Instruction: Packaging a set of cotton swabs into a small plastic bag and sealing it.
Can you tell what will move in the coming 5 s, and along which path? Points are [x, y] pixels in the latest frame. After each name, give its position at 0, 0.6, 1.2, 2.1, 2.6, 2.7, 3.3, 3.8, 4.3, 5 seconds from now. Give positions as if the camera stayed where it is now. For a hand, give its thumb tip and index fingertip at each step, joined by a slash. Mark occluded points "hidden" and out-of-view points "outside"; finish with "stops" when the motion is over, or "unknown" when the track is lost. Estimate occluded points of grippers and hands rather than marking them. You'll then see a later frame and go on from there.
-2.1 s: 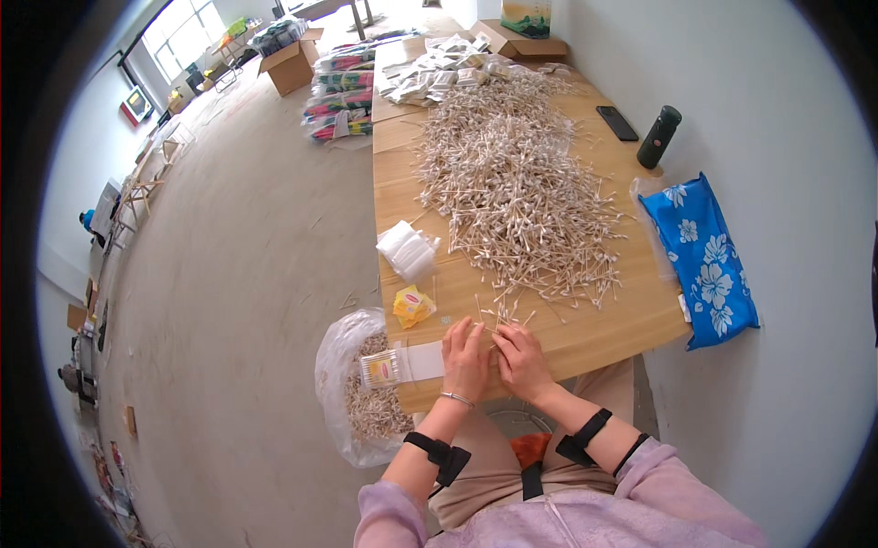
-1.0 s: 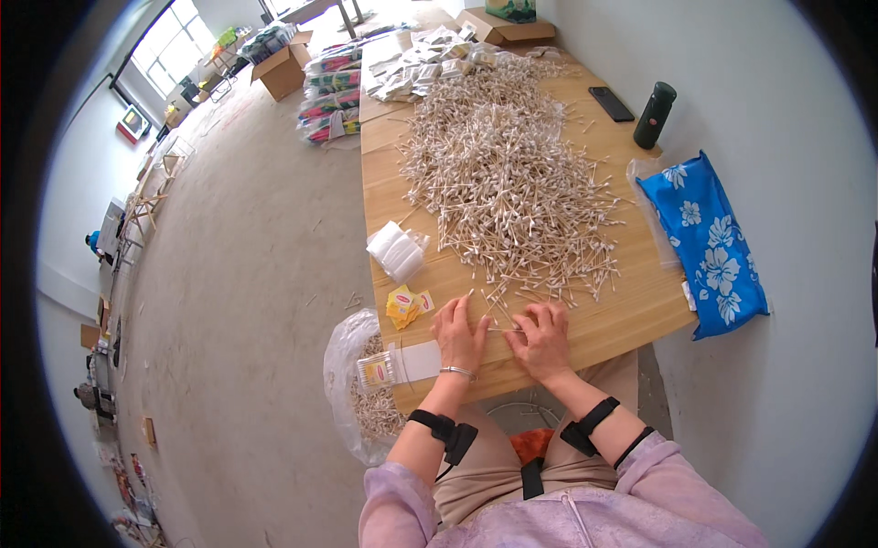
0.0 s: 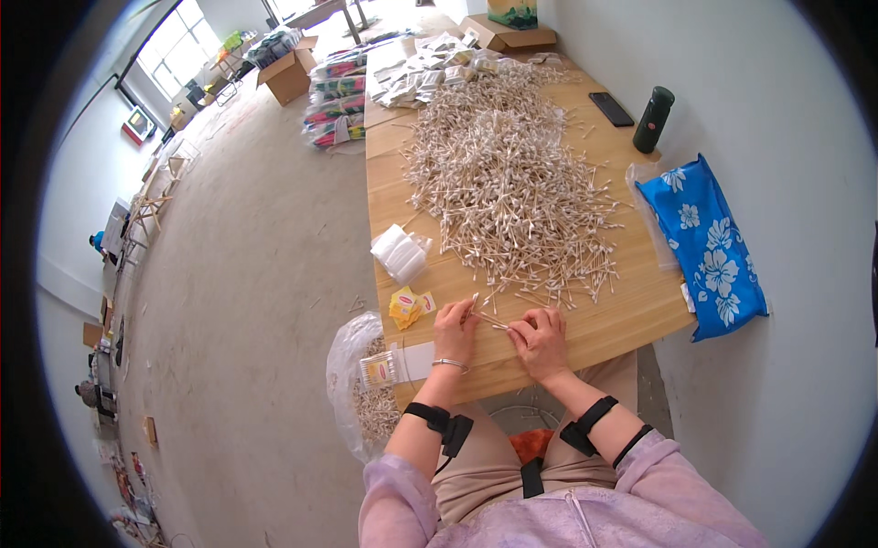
bunch of cotton swabs: [491, 323] [487, 332] [496, 341] [498, 340] [489, 341] [488, 342] [493, 341] [487, 342] [487, 344] [479, 345]
left hand: [474, 315]/[471, 303] [480, 329]/[479, 318] [489, 350]/[492, 343] [488, 354]/[486, 338] [488, 350]/[482, 327] [487, 350]/[482, 326] [489, 352]/[485, 332] [488, 352]/[478, 326] [491, 355]/[473, 323] [468, 344]/[453, 321]
right hand: [511, 333]/[514, 327] [503, 345]/[503, 341] [537, 310]/[536, 301] [523, 333]/[520, 317] [501, 331]/[496, 324] [500, 337]/[494, 331] [525, 325]/[528, 313] [500, 328]/[495, 322] [535, 299]/[533, 294] [492, 344]/[494, 316]

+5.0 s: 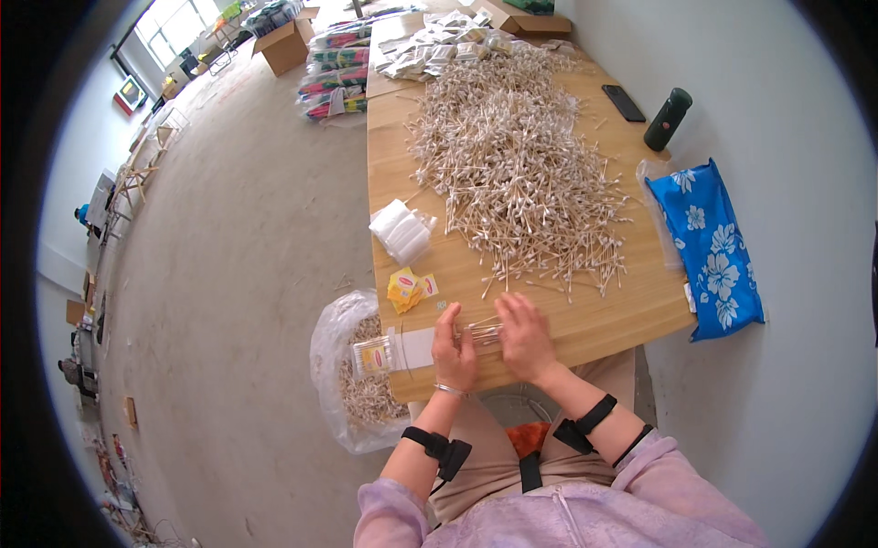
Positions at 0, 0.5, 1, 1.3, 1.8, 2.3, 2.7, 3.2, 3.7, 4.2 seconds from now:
left hand: [470, 330]/[456, 306] [443, 321]/[443, 303] stops
right hand: [495, 332]/[499, 302] [476, 366]/[485, 314] [481, 349]/[489, 303] [483, 356]/[488, 310] [484, 351]/[478, 317] [490, 326]/[492, 319] [498, 313]/[492, 310] [514, 358]/[517, 351] [474, 359]/[479, 312] [492, 335]/[500, 297]

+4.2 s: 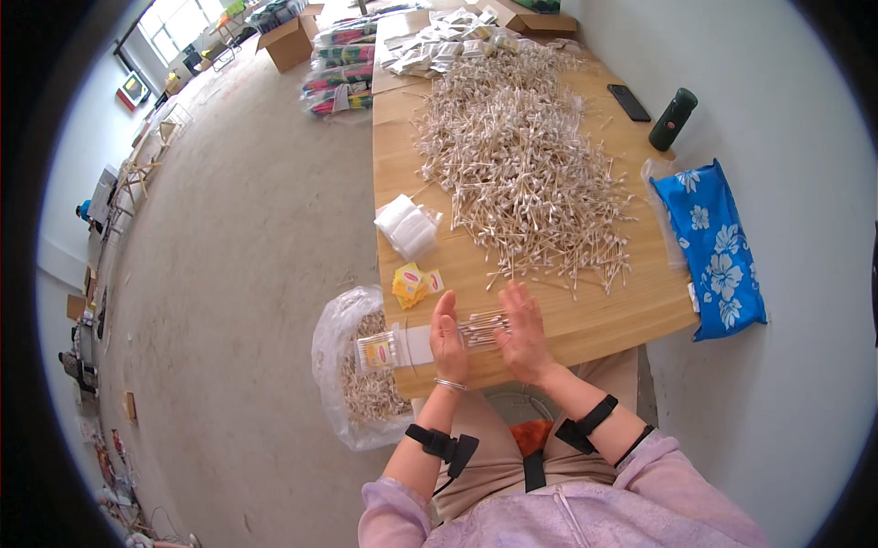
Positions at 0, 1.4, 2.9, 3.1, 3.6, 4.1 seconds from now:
left hand: [439, 315]/[445, 294] [439, 316]/[447, 294] [443, 320]/[446, 296] [445, 319]/[450, 295] [444, 318]/[451, 294] [487, 367]/[476, 339]
right hand: [494, 332]/[502, 294] [507, 328]/[508, 296] [498, 306]/[493, 290] [493, 310]/[487, 289] [481, 366]/[492, 310] [480, 374]/[492, 308]

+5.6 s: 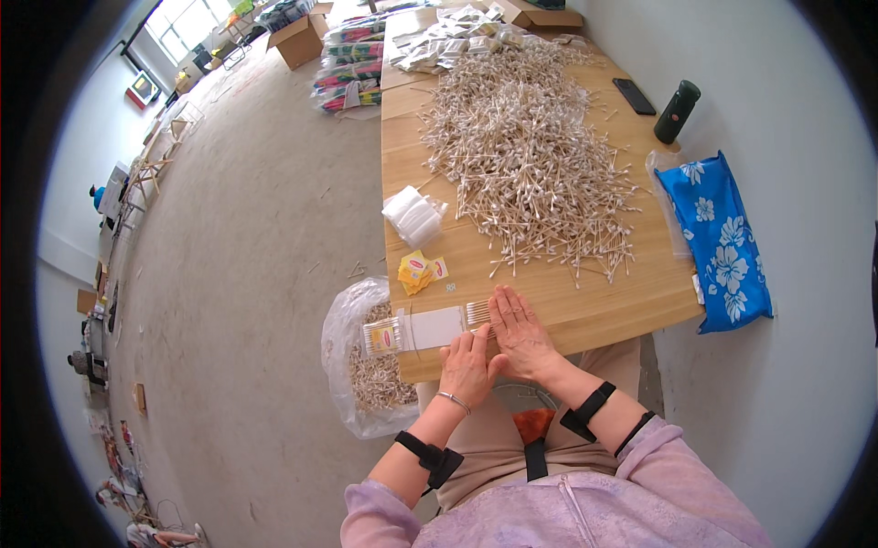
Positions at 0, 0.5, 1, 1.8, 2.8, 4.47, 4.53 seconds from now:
bunch of cotton swabs: [479, 315] [479, 314] [479, 314] [479, 317] [476, 328] [419, 330] [417, 332]
left hand: [503, 357]/[485, 321] [503, 348]/[484, 319] [491, 343]/[479, 313] [489, 340]/[478, 306] [452, 314]/[452, 293] [376, 321]/[387, 320] [374, 323]/[379, 322]
right hand: [494, 350]/[495, 297] [494, 350]/[496, 297] [490, 352]/[495, 298] [485, 357]/[494, 298] [475, 349]/[490, 303] [417, 356]/[432, 308] [416, 356]/[430, 308]

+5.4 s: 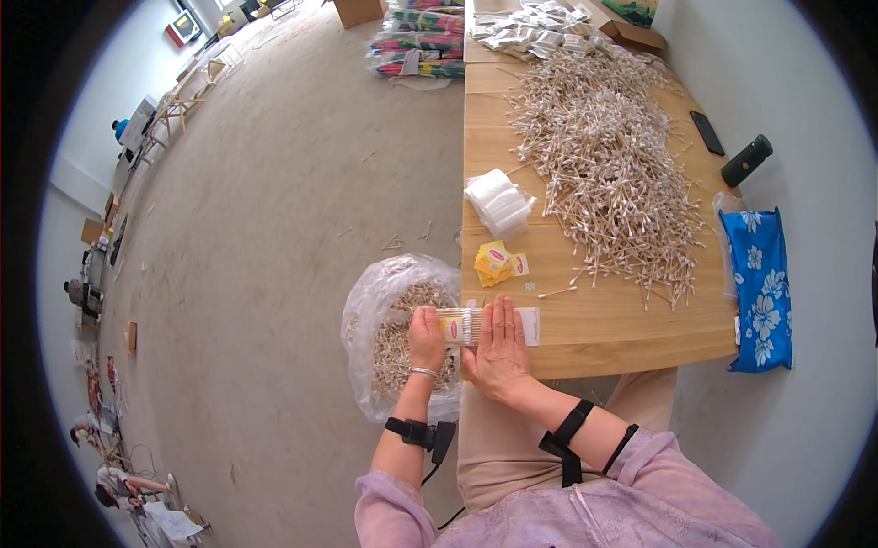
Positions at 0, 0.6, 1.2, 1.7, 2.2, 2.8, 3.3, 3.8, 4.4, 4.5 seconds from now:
bunch of cotton swabs: [475, 326] [472, 325] [478, 327] [453, 326] [459, 321] hidden hidden hidden hidden hidden
bunch of cotton swabs: hidden hidden hidden hidden hidden hidden [588, 276] [577, 298] stops
left hand: [429, 306]/[438, 315] [430, 306]/[436, 313] [416, 302]/[427, 296] [425, 304]/[439, 289] [437, 303]/[439, 305] [450, 312]/[446, 305] [558, 330]/[562, 318] [564, 302]/[562, 291] [554, 300]/[553, 296] [553, 307]/[553, 301]
right hand: [465, 353]/[492, 305] [460, 357]/[486, 308] [490, 316]/[503, 280] [456, 323]/[465, 283] [524, 305]/[520, 277] [568, 309]/[564, 295] [602, 287]/[603, 274] [590, 309]/[590, 297] [609, 296]/[612, 288] [611, 293]/[615, 287]

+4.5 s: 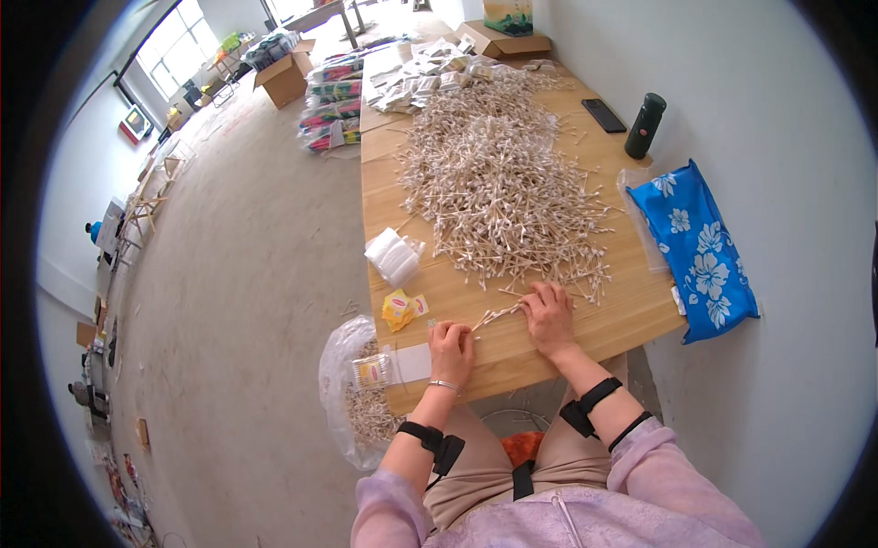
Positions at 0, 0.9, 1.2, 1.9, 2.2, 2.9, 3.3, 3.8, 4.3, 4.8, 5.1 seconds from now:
bunch of cotton swabs: [495, 316] [487, 330] [481, 334] [495, 333] [498, 334] [494, 334] [493, 334] [489, 334] [482, 334] [474, 336] [472, 343]
left hand: [469, 334]/[467, 329] [485, 350]/[483, 345] [458, 333]/[454, 325] [487, 340]/[484, 325] [488, 349]/[486, 332] [485, 343]/[484, 335] [484, 342]/[483, 337] [489, 348]/[485, 339] [466, 335]/[457, 316] [445, 333]/[443, 326] [434, 338]/[431, 335]
right hand: [524, 306]/[525, 300] [509, 316]/[503, 313] [501, 327]/[498, 317] [508, 330]/[503, 317] [547, 314]/[544, 300] [511, 333]/[508, 325] [530, 323]/[525, 320] [505, 324]/[498, 321] [499, 297]/[503, 289] [493, 319]/[490, 321] [487, 335]/[485, 327]

